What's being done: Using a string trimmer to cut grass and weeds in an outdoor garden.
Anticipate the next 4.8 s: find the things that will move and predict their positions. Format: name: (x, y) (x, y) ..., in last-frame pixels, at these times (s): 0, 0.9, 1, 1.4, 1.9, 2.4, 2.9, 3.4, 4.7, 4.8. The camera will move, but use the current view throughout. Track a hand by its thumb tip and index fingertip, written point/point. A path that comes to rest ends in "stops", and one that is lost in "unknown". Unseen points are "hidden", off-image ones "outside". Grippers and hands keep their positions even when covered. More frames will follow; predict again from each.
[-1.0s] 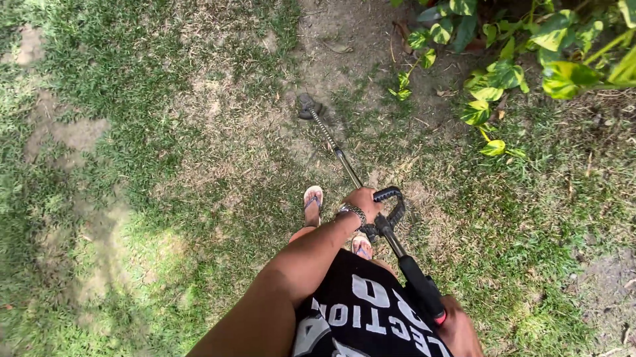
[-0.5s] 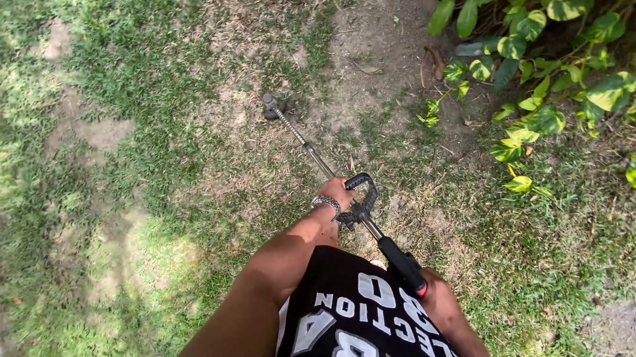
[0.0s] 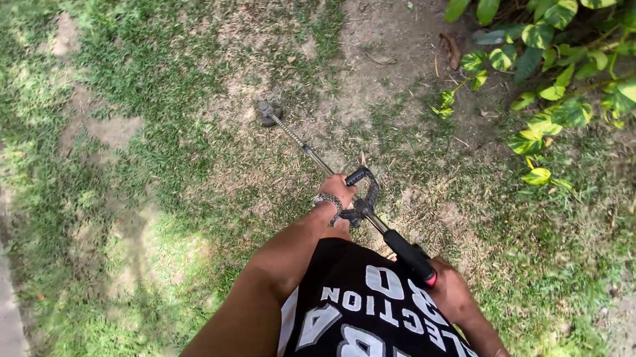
string trimmer with red and black handle: (358, 204) (406, 215) (404, 215) (392, 214) (383, 213) (378, 213) (381, 206) (385, 195) (542, 303) (556, 312)
left hand: (356, 188)/(351, 185) (399, 201)/(393, 197) (397, 201)/(389, 199) (389, 201)/(381, 200) (374, 201)/(369, 199) (371, 200)/(367, 199) (375, 187)/(366, 187) (364, 165)/(353, 164) (502, 239)/(486, 233) (519, 246)/(505, 237)
right hand: (419, 283)/(422, 271) (454, 310)/(454, 302) (455, 307)/(454, 300) (444, 302)/(449, 297) (439, 294)/(439, 286) (478, 292)/(497, 259) (436, 305)/(438, 278) (438, 281)/(440, 260) outside outside

